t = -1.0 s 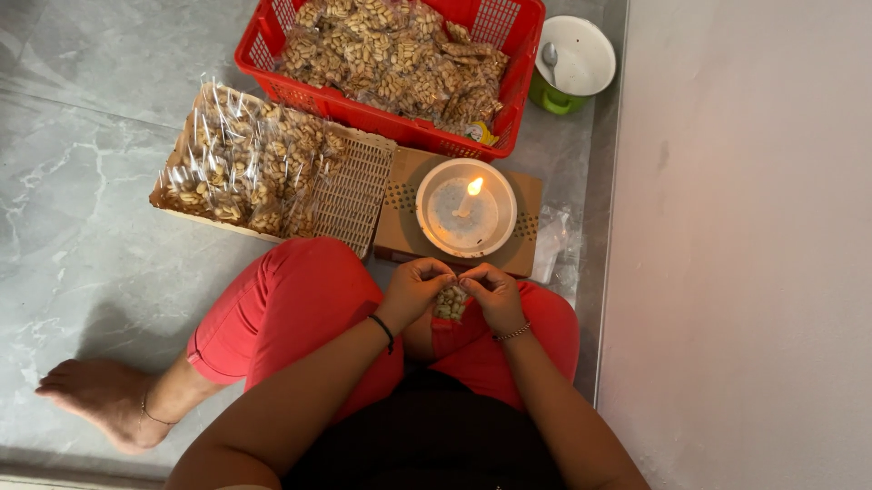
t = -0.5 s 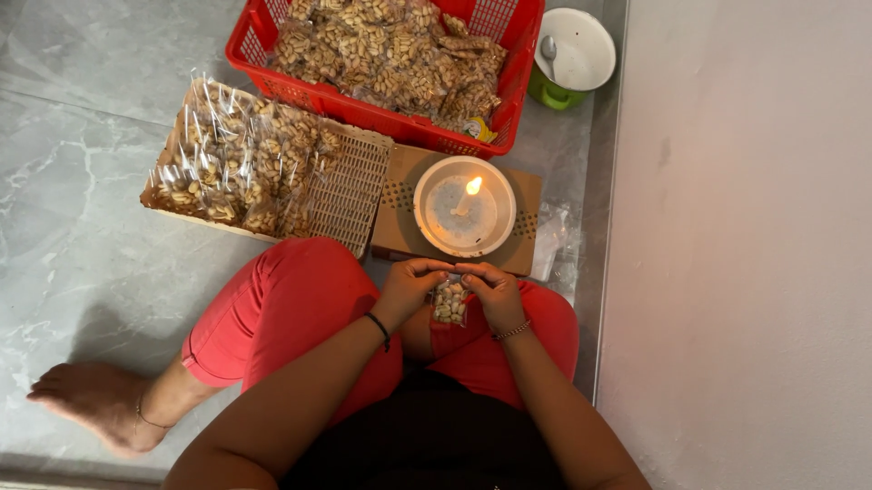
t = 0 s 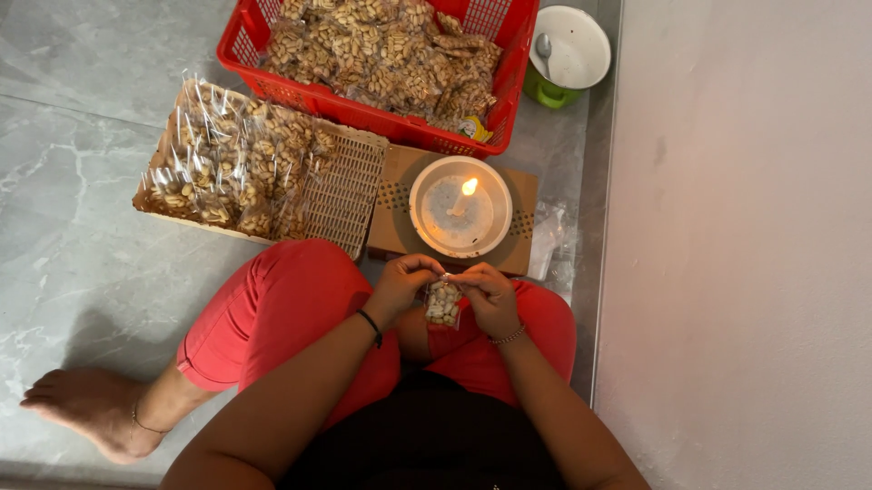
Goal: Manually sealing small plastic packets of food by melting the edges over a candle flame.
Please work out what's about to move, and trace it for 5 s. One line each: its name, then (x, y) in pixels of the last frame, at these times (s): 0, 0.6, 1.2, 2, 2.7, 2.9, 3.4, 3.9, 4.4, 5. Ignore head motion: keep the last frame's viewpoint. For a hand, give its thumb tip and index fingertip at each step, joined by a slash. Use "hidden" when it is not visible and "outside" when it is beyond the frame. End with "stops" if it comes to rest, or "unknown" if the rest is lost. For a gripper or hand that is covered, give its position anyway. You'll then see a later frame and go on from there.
small clear packet of peanuts: (443, 302) (439, 291) (438, 291) (443, 285) (453, 245) (448, 244) (448, 248) (452, 231) (460, 230) (472, 233)
left hand: (438, 274)/(443, 267) (441, 271)/(443, 264) (444, 270)/(447, 267) (441, 265)/(441, 262) (439, 224)/(436, 226) (434, 220)/(430, 222) (434, 221)/(432, 224) (435, 205)/(434, 211) (441, 204)/(441, 212) (456, 203)/(453, 211)
right hand: (458, 281)/(450, 275) (461, 273)/(454, 269) (454, 275)/(451, 278) (459, 273)/(458, 273) (466, 222)/(466, 226) (467, 221)/(460, 225) (464, 218)/(461, 226) (463, 206)/(463, 214) (470, 203)/(468, 210) (485, 203)/(482, 208)

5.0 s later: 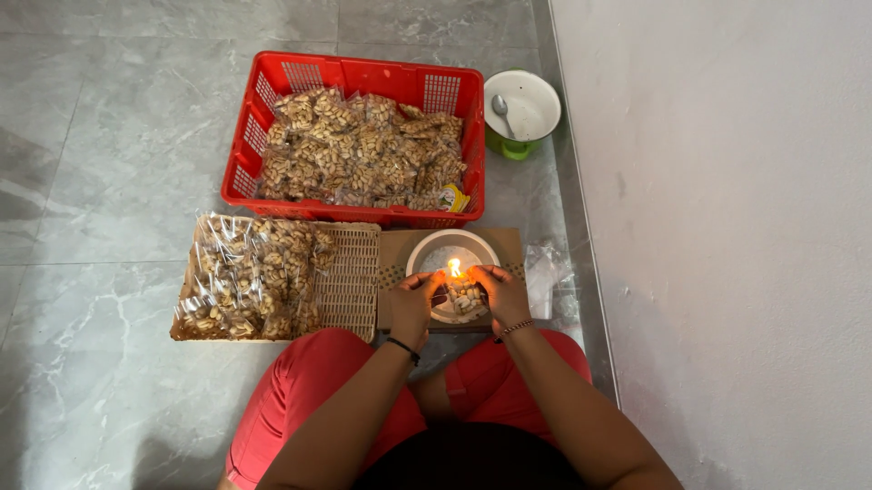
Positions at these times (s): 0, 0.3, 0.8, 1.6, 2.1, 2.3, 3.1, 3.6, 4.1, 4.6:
small clear packet of peanuts: (465, 297) (469, 295) (477, 294) (451, 296) (456, 295) (470, 298) (455, 324) (457, 329) (447, 315) (430, 309)
left hand: (444, 274)/(443, 280) (450, 272)/(448, 277) (459, 272)/(459, 278) (431, 274)/(431, 280) (438, 273)/(437, 276) (451, 275)/(453, 277) (451, 307)/(448, 301) (449, 317)/(441, 301) (439, 318)/(434, 309) (437, 314)/(436, 301)
right hand: (469, 269)/(468, 273) (471, 269)/(472, 272) (484, 272)/(485, 276) (459, 272)/(457, 276) (462, 271)/(463, 274) (480, 273)/(480, 275) (462, 305)/(462, 304) (463, 308)/(465, 295) (452, 321)/(456, 310) (445, 331)/(441, 314)

